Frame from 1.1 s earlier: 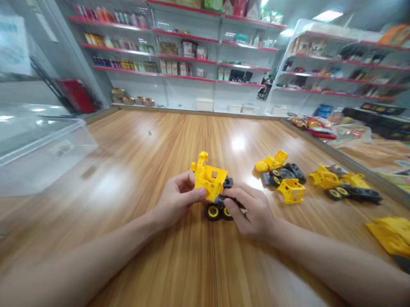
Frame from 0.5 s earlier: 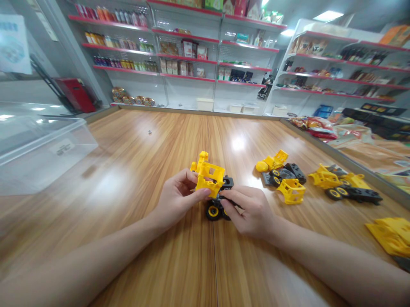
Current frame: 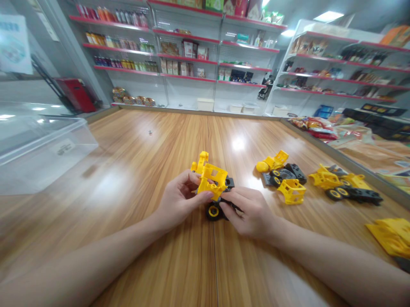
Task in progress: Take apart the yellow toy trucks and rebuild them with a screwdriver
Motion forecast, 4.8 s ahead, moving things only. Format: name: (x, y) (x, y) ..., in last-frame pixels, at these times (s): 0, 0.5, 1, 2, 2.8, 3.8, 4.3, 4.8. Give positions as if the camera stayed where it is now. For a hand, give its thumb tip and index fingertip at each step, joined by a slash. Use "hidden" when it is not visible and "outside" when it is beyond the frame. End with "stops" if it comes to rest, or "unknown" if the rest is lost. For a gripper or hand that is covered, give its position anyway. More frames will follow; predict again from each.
small black screwdriver: (233, 206) hidden hidden (243, 206) (243, 204) (245, 201) stops
left hand: (212, 195)/(202, 190) (211, 197)/(202, 191) (213, 197)/(203, 190) (212, 195)/(208, 183) (212, 192)/(206, 189) stops
right hand: (224, 206)/(220, 203) (225, 204)/(225, 208) (227, 204)/(229, 212) (232, 198)/(227, 199) (232, 199)/(228, 199) (233, 195)/(230, 195) (233, 193)/(229, 193) (233, 195)/(231, 198)

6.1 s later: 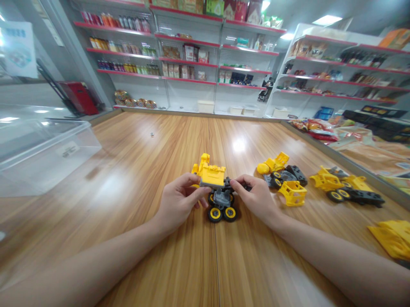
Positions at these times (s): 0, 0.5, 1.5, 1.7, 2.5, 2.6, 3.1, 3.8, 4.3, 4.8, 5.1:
yellow toy truck cab: (213, 175) (212, 175) (220, 183) (218, 181) (220, 183) (218, 179) (213, 169) (210, 170) stops
gray plastic cab insert: (211, 185) (211, 185) (220, 195) (220, 197) (220, 199) (222, 197) (225, 196) (235, 177) (228, 183) (230, 175) (232, 177)
small black screwdriver: (245, 186) (242, 190) (245, 204) (245, 202) (243, 202) (242, 204) (244, 206) (250, 187) (247, 185) (247, 180) (249, 180)
left hand: (210, 189)/(205, 186) (210, 188)/(204, 187) (212, 200)/(211, 191) (210, 195)/(212, 191) (213, 200)/(219, 196) (213, 198)/(219, 195) (208, 191)/(211, 179) (206, 185)/(200, 176) stops
right hand: (233, 182)/(233, 188) (236, 191)/(226, 184) (229, 201)/(230, 190) (233, 198)/(231, 192) (230, 201)/(234, 198) (228, 203)/(233, 202) (230, 204)/(234, 205) (238, 183)/(235, 170) (236, 185)/(231, 174) (236, 176)/(235, 170) (238, 177)/(236, 171)

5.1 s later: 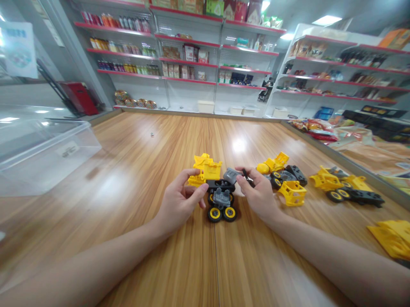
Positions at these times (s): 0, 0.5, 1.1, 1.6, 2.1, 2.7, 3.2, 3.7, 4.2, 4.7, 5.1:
yellow toy truck cab: (210, 171) (210, 171) (210, 171) (211, 171) (213, 172) (215, 177) (215, 178) (221, 184) (218, 195) (219, 190) (222, 187)
gray plastic cab insert: (231, 177) (226, 185) stops
small black screwdriver: (249, 180) (244, 181) (243, 182) (243, 183) (243, 190) (242, 191) (245, 194) (245, 200) (240, 209) (244, 202) (246, 197)
left hand: (207, 187)/(201, 176) (206, 186)/(200, 176) (205, 186)/(201, 176) (206, 185)/(202, 177) (207, 187)/(203, 177) (208, 187)/(205, 180) (208, 190)/(206, 181) (207, 201)/(217, 191) (218, 211)/(217, 185) (211, 201)/(216, 181) (210, 202)/(214, 175)
right hand: (238, 176)/(236, 171) (235, 180)/(232, 178) (233, 180)/(228, 177) (232, 181)/(227, 176) (231, 190)/(235, 190) (230, 191)/(238, 194) (231, 192)/(233, 185) (230, 198)/(229, 192) (225, 211)/(223, 205) (226, 201)/(229, 179) (227, 200)/(232, 180)

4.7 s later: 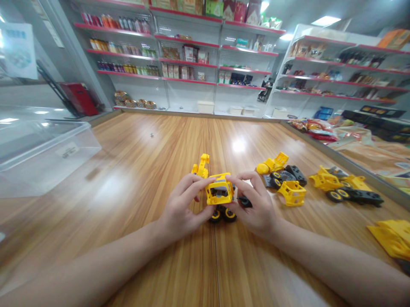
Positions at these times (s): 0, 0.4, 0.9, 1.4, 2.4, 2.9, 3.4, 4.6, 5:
yellow toy truck cab: (219, 190) (222, 187) (214, 251) (210, 254) (226, 236) (226, 236) (232, 243) stops
small black screwdriver: (244, 202) (246, 197) (230, 240) (230, 237) (241, 244) (246, 242) (245, 219) hidden (245, 201)
yellow excavator arm with base: (200, 168) (200, 168) (200, 168) (200, 168) (200, 168) (200, 168) (195, 171) (207, 224) (196, 195)
left hand: (210, 202)/(216, 181) (210, 202)/(214, 176) (198, 195)/(208, 188) (208, 218)/(216, 218) (206, 209)/(215, 212) (200, 185)/(207, 174) (195, 181)/(191, 179) (206, 208)/(222, 192) (198, 189)/(217, 186)
right hand: (226, 202)/(229, 179) (227, 200)/(232, 180) (227, 278)/(224, 239) (239, 234)/(217, 233) (237, 242)/(241, 243) (238, 247)/(232, 238) (234, 218)/(233, 219) (239, 198)/(234, 186) (234, 195)/(226, 189)

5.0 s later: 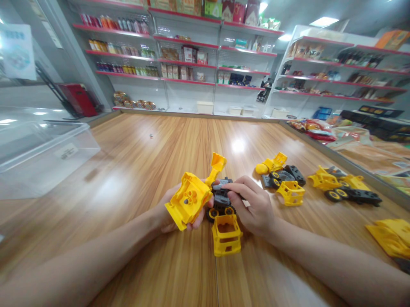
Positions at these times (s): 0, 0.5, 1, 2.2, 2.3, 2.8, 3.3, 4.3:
yellow excavator arm with base: (193, 195) (198, 200) (213, 216) (214, 220) stops
left hand: (197, 189)/(216, 186) (204, 190)/(217, 200) (211, 202)/(224, 188) stops
right hand: (232, 195)/(224, 189) (229, 196)/(223, 189) (228, 198)/(224, 193) (228, 199)/(226, 201) (226, 200)/(227, 198) (227, 200)/(227, 199) (226, 202)/(225, 200) (228, 203)/(225, 202)

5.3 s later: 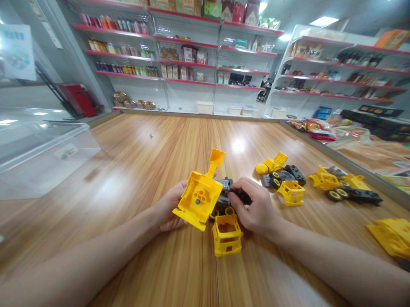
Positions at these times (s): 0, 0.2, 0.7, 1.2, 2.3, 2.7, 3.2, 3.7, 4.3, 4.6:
small black screwdriver: (243, 197) (243, 197) (241, 196) (241, 197) (244, 200) (246, 195) (248, 194) (250, 193) (249, 193) (245, 196)
yellow excavator arm with base: (201, 196) (199, 193) (199, 192) (199, 192) (213, 179) (214, 177) (216, 176) (216, 176) (217, 181) (212, 186)
left hand: (203, 188)/(216, 183) (201, 186)/(213, 180) (201, 184)/(216, 170) (202, 185)/(215, 170) (205, 185)/(208, 184) (201, 184)/(206, 187) (196, 183)/(209, 183) (194, 180)/(205, 177) (206, 195)/(211, 173) (215, 207)/(217, 181)
right hand: (231, 197)/(232, 195) (232, 195)/(232, 194) (230, 194)/(233, 198) (230, 196)/(230, 199) (231, 198)/(230, 193) (233, 192)/(235, 192) (235, 191)/(238, 190) (237, 190)/(239, 188) (237, 190)/(242, 197) (232, 194)/(236, 201)

